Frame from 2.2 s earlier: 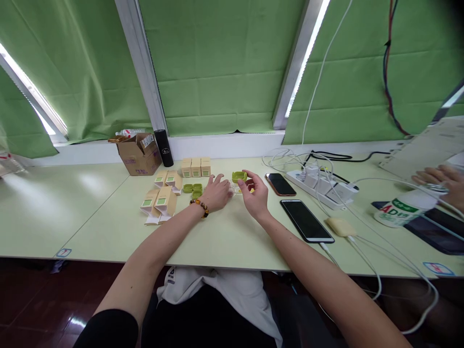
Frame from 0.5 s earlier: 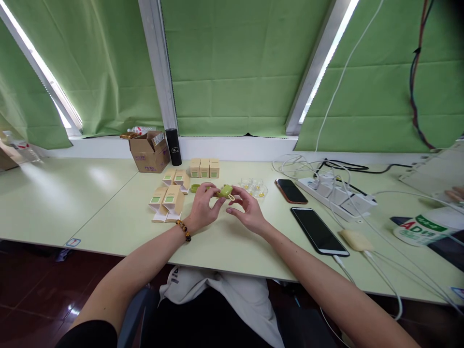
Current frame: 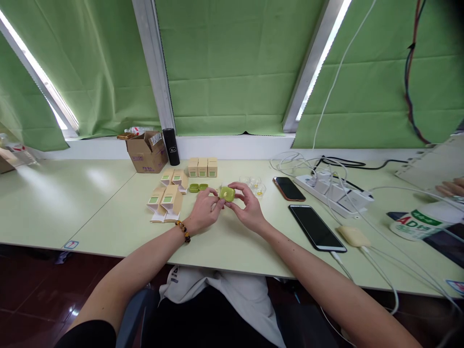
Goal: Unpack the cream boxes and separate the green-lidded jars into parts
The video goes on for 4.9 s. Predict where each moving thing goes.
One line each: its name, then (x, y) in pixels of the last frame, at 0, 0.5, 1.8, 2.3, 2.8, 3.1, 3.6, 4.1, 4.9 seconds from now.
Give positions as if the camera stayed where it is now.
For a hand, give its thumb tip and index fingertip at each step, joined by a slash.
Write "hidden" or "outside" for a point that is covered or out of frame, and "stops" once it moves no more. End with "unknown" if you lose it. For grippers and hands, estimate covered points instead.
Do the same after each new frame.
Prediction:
left hand: (223, 200)/(223, 209) (220, 198)/(223, 193) (220, 198)/(221, 202) (220, 199)/(221, 202) (221, 199)/(223, 197) (223, 202)/(223, 189) (224, 202)/(227, 187) (228, 206)/(229, 193) (227, 206)/(230, 193)
right hand: (226, 201)/(229, 188) (226, 202)/(228, 189) (225, 205)/(225, 192) (225, 206)/(225, 192) (226, 202)/(224, 188) (227, 200)/(229, 182) (229, 203)/(228, 188) (232, 200)/(225, 199) (234, 198)/(228, 201)

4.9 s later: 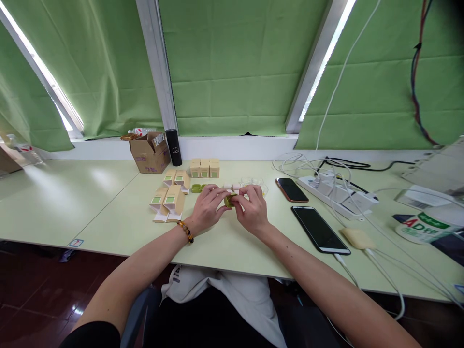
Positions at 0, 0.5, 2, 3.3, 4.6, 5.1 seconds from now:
green jar lid: (229, 201) (229, 198) (208, 180) (197, 175) (196, 196) (196, 196)
small yellow lid insert: hidden hidden (234, 196) (218, 194) stops
left hand: (230, 206)/(232, 193) (228, 204)/(230, 192) (203, 177)/(208, 183) (189, 172)/(197, 178) (200, 194)/(189, 203) (190, 197)/(190, 201)
right hand: (236, 198)/(230, 201) (235, 199)/(231, 203) (238, 196)/(235, 198) (220, 192)/(219, 195) (223, 211)/(220, 213) (222, 211)/(221, 213)

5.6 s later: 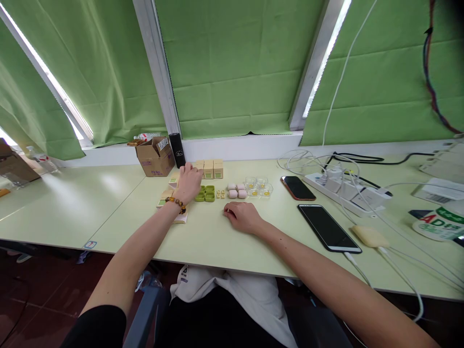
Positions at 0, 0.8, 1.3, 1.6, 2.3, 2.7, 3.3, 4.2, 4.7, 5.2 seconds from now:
cream box with green label: (218, 171) (218, 171) (222, 173) (222, 173) (224, 191) (224, 206) (223, 206) (226, 207) (225, 200) (224, 199)
left hand: (199, 181)/(203, 180) (215, 176)/(216, 169) (220, 175)/(219, 169) (219, 175)/(221, 168) (223, 190)/(223, 182) (221, 210)/(224, 192) (212, 205)/(220, 192) (219, 211)/(222, 192) (227, 212)/(223, 193) (219, 203)/(221, 197)
right hand: (228, 212)/(226, 213) (227, 212)/(226, 213) (227, 212)/(226, 213) (227, 212)/(226, 213) (238, 204)/(238, 205) (238, 214)/(241, 214) (235, 209)/(241, 213) (232, 216)/(226, 197) (228, 207)/(229, 192) (232, 206)/(232, 189)

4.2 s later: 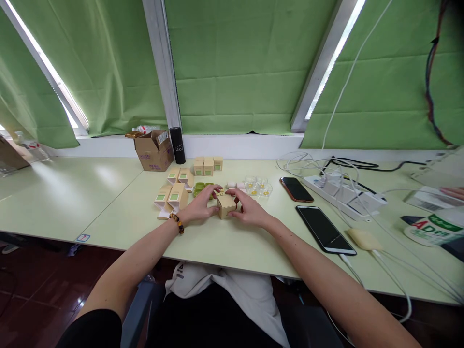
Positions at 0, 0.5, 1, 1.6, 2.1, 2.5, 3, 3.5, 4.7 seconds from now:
cream box with green label: (226, 205) (226, 197) (226, 196) (225, 197) (229, 197) (230, 196) (226, 195) (224, 195) (215, 180)
clear jar with green lid: hidden hidden hidden hidden hidden hidden (224, 195) (225, 194) (245, 188)
left hand: (219, 208)/(222, 189) (226, 210)/(223, 190) (218, 201)/(221, 194) (218, 201)/(225, 197) (227, 207)/(226, 192) (229, 208)/(228, 195) (226, 204)/(225, 182) (224, 204)/(225, 183) (213, 191)/(210, 172)
right hand: (230, 214)/(226, 195) (228, 205)/(229, 190) (233, 204)/(234, 187) (229, 207)/(231, 189) (238, 196)/(242, 184) (253, 184)/(257, 175) (241, 195)/(232, 189) (234, 196)/(231, 196) (252, 180)/(253, 183)

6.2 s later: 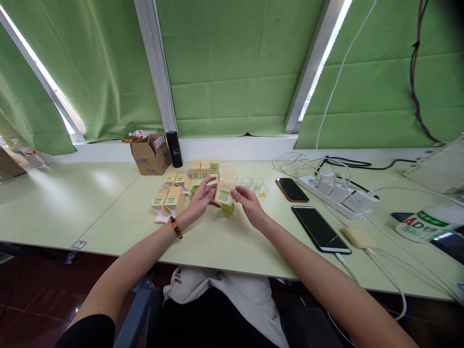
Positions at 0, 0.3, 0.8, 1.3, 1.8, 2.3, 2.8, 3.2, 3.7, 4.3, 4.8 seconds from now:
left hand: (216, 188)/(217, 177) (226, 194)/(226, 176) (226, 196)/(223, 179) (225, 198)/(222, 180) (225, 199)/(220, 182) (223, 205)/(221, 180) (224, 196)/(223, 180) (227, 197)/(221, 183) (219, 190)/(218, 183) (223, 191)/(220, 192) (215, 191)/(218, 192)
right hand: (231, 189)/(227, 192) (237, 184)/(233, 188) (234, 185)/(233, 188) (232, 188)/(232, 187) (227, 193)/(231, 188) (230, 189)/(231, 188) (234, 186)/(233, 186) (233, 187)/(228, 188) (234, 186)/(232, 187) (233, 189)/(234, 187) (234, 197)/(238, 195)

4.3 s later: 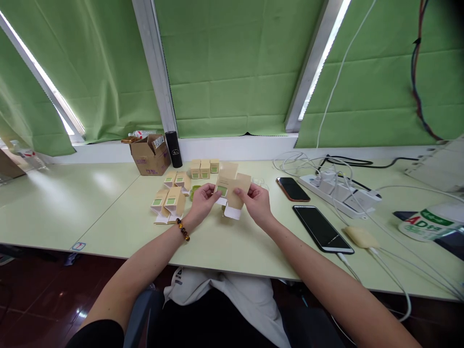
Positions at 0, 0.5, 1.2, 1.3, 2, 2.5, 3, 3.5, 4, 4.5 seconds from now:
cream box with green label: (232, 189) (229, 198) (222, 184) (216, 179) (247, 160) (245, 168) (249, 169) stops
clear jar with green lid: (228, 210) (228, 210) (228, 210) (228, 210) (228, 210) (228, 210) (228, 210) (228, 209) (228, 195) (229, 196)
left hand: (224, 191)/(220, 192) (216, 191)/(219, 193) (222, 191)/(216, 191) (219, 187)/(213, 189) (218, 188)/(219, 185) (220, 191)/(222, 189) (220, 193)/(223, 190) (225, 216)/(232, 198) (229, 196)/(227, 189) (228, 197)/(224, 188)
right hand: (234, 189)/(235, 187) (235, 198)/(239, 195) (233, 189)/(244, 182) (231, 192)/(242, 183) (254, 163)/(259, 164) (254, 173)/(257, 175) (264, 168)/(262, 173) (244, 186)/(241, 180) (237, 198)/(237, 189) (227, 205)/(228, 191)

